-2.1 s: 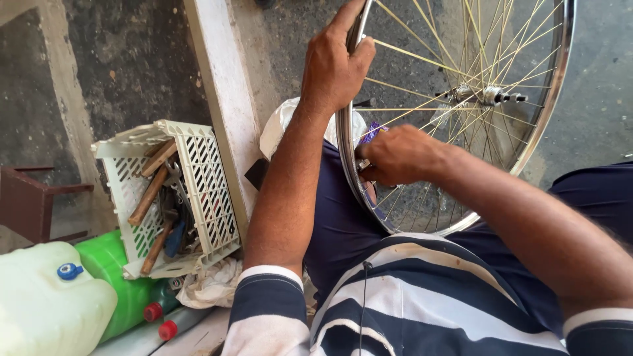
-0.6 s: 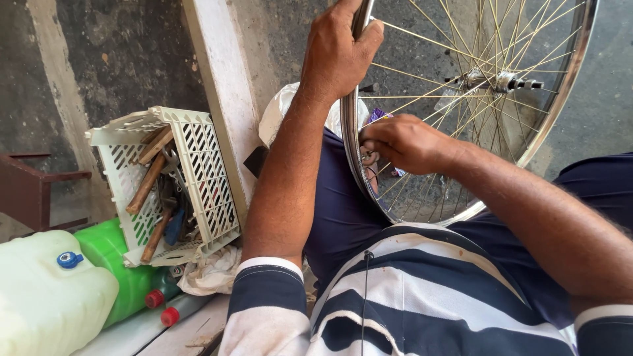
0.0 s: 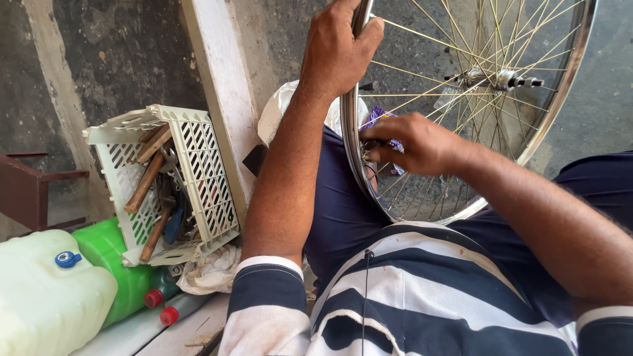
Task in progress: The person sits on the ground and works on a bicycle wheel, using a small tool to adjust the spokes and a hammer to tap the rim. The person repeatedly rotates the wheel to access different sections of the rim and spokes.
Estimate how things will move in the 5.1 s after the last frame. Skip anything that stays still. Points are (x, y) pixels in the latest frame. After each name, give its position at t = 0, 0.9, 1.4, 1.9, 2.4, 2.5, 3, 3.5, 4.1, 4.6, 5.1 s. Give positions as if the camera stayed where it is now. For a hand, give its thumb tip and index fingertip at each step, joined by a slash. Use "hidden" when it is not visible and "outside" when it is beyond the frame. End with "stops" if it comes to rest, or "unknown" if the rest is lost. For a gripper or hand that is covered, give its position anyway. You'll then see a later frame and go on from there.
chrome spoked bicycle wheel: (482, 80) (492, 77) (499, 85) (491, 88) (483, 91) (477, 91) (479, 87) (483, 83) (482, 84) (491, 85) (487, 88)
small round metal spoke wrench: (367, 150) (389, 118) (433, 73) (394, 141) (364, 149) (366, 154) (370, 145) (371, 145) (370, 152) (373, 148) (369, 164)
left hand: (376, 19)/(366, 18) (364, 82)/(357, 22) (384, 82)/(353, 36) unknown
right hand: (374, 154)/(362, 135) (396, 134)/(383, 124) (423, 91)/(433, 74) (394, 156)/(396, 140) (369, 157)/(360, 139) (366, 167)/(363, 144) (370, 158)/(372, 144) (379, 150)/(381, 138) (369, 153)/(369, 144) (375, 167)/(370, 157) (376, 161)/(367, 146)

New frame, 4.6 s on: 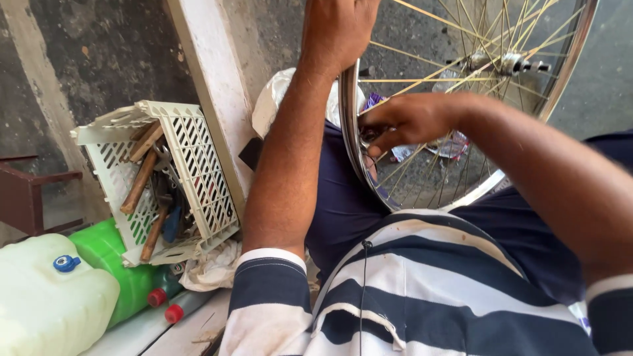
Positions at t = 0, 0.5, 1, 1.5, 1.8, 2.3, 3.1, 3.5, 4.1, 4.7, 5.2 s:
chrome spoked bicycle wheel: (487, 62) (482, 65) (484, 73) (491, 73) (491, 76) (501, 68) (480, 73) (496, 55) (483, 58) (470, 68) (478, 63)
small round metal spoke wrench: (367, 133) (363, 150) (365, 151) (369, 160) (372, 195) (398, 121) (374, 133) (370, 136) (380, 115) (357, 126) hidden
left hand: outside outside outside (386, 4)/outside (380, 16)/(362, 16) (371, 94)/(335, 50) outside (374, 61)/outside outside outside outside
right hand: (369, 152)/(365, 142) (370, 147)/(361, 131) (369, 153)/(367, 140) (371, 173)/(380, 159) (369, 210)/(373, 198) (405, 131)/(400, 112) (379, 140)/(380, 128) (373, 138)/(369, 126) (383, 131)/(382, 116) (356, 137)/(362, 134) (362, 154)/(358, 133)

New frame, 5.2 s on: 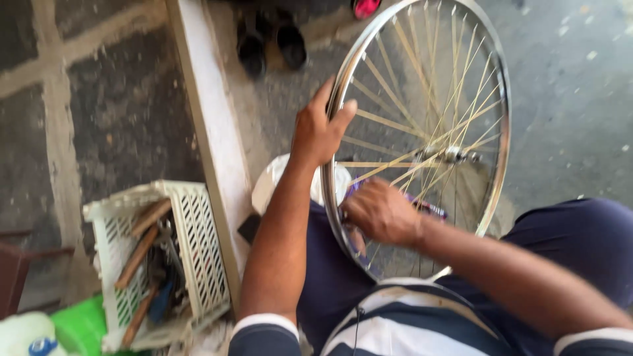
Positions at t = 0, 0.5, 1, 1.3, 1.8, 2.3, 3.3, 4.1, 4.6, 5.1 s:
chrome spoked bicycle wheel: (432, 154) (450, 132) (426, 147) (436, 157) (443, 157) (441, 153) (446, 156) (434, 161) (438, 152) (426, 153)
small round metal spoke wrench: hidden hidden hidden (343, 213) (349, 219) (347, 217) (367, 199) (443, 207) (367, 192) (382, 185)
left hand: (354, 102)/(334, 72) (359, 85)/(349, 68) (344, 101)/(333, 76) (358, 105)/(336, 72) (365, 103)/(348, 79) (361, 103)/(346, 88) (366, 108)/(350, 104) (347, 114)/(336, 96) (347, 107)/(336, 100) (334, 126)/(309, 92)
right hand: (348, 227)/(344, 208) (348, 201)/(352, 197) (331, 223)/(327, 212) (355, 227)/(341, 208) (347, 230)/(351, 214) (350, 233)/(349, 215) (371, 210)/(366, 197) (440, 227)/(445, 209) (368, 205)/(369, 192) (379, 200)/(385, 185)

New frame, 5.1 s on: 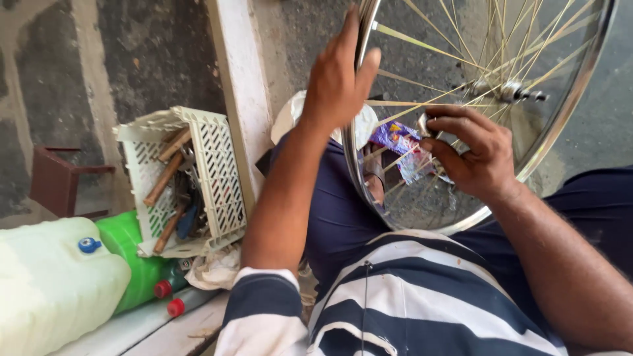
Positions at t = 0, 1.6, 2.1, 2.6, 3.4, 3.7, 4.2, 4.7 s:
chrome spoked bicycle wheel: (490, 90) (486, 99) (468, 134) (503, 129) (504, 106) (364, 46) (521, 88) (531, 90)
small round metal spoke wrench: (427, 126) (371, 135) hidden hidden hidden hidden hidden (410, 104)
left hand: (379, 51)/(352, 5) (395, 23)/outside (416, 14)/outside (455, 19)/(448, 15) (467, 5)/outside (469, 4)/outside (449, 5)/outside (442, 16)/outside
right hand: (420, 144)/(431, 127) (373, 153)/(374, 140) (427, 126)/(433, 114) (417, 110)/(413, 97) (429, 109)/(427, 95) (431, 110)/(423, 91) (410, 121)/(410, 105) (417, 115)/(412, 105)

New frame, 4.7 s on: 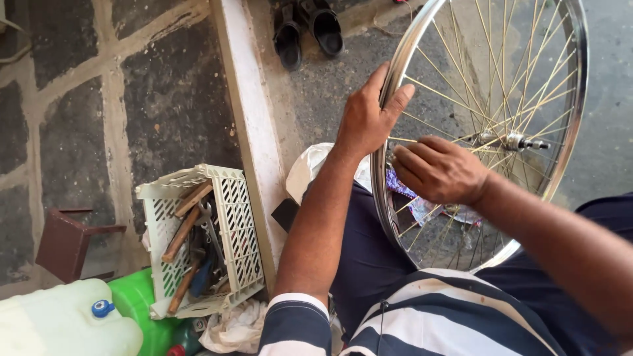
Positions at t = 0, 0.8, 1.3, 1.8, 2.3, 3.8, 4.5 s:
chrome spoked bicycle wheel: (493, 141) (498, 140) (483, 143) (501, 130) (489, 121) (471, 136) (495, 127)
small round metal spoke wrench: (395, 158) (438, 132) (458, 120) (451, 117) (459, 106) (397, 172) (394, 186)
left hand: (411, 89)/(386, 62) (413, 94)/(388, 66) (419, 77)/(391, 45) (330, 155)/(322, 103) (386, 125)/(356, 84) (427, 74)/(393, 43) (414, 88)/(388, 56)
right hand: (402, 167)/(396, 159) (418, 152)/(412, 154) (456, 126)/(460, 123) (449, 122)/(454, 117) (455, 110)/(463, 107) (407, 185)/(401, 163) (399, 201)/(393, 185)

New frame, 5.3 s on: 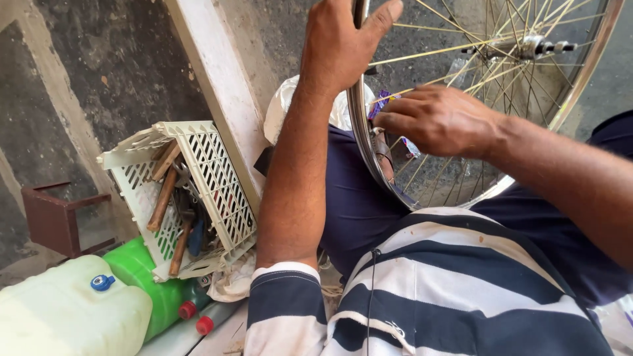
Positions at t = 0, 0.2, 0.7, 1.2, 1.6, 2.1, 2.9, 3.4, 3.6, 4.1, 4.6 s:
chrome spoked bicycle wheel: (502, 49) (503, 49) (494, 62) (512, 26) (480, 47) (479, 64) (476, 65) (469, 72) (481, 73) (525, 43) (534, 47)
small round metal spoke wrench: (377, 126) (375, 111) (409, 96) (443, 80) (396, 107) (398, 113) (401, 122) (411, 112) (396, 120) (395, 134) (394, 139)
left hand: (399, 6)/(369, 3) (399, 7)/(370, 2) outside (393, 49)/(351, 0) outside outside outside outside outside outside outside
right hand: (393, 131)/(373, 120) (386, 122)/(370, 115) (390, 115)/(372, 111) (460, 82)/(453, 71) (397, 119)/(398, 106) (398, 129)/(385, 107) (386, 128)/(389, 113) (402, 124)/(410, 113) (393, 132)/(389, 122) (404, 149)/(395, 130) (390, 155)/(394, 136)

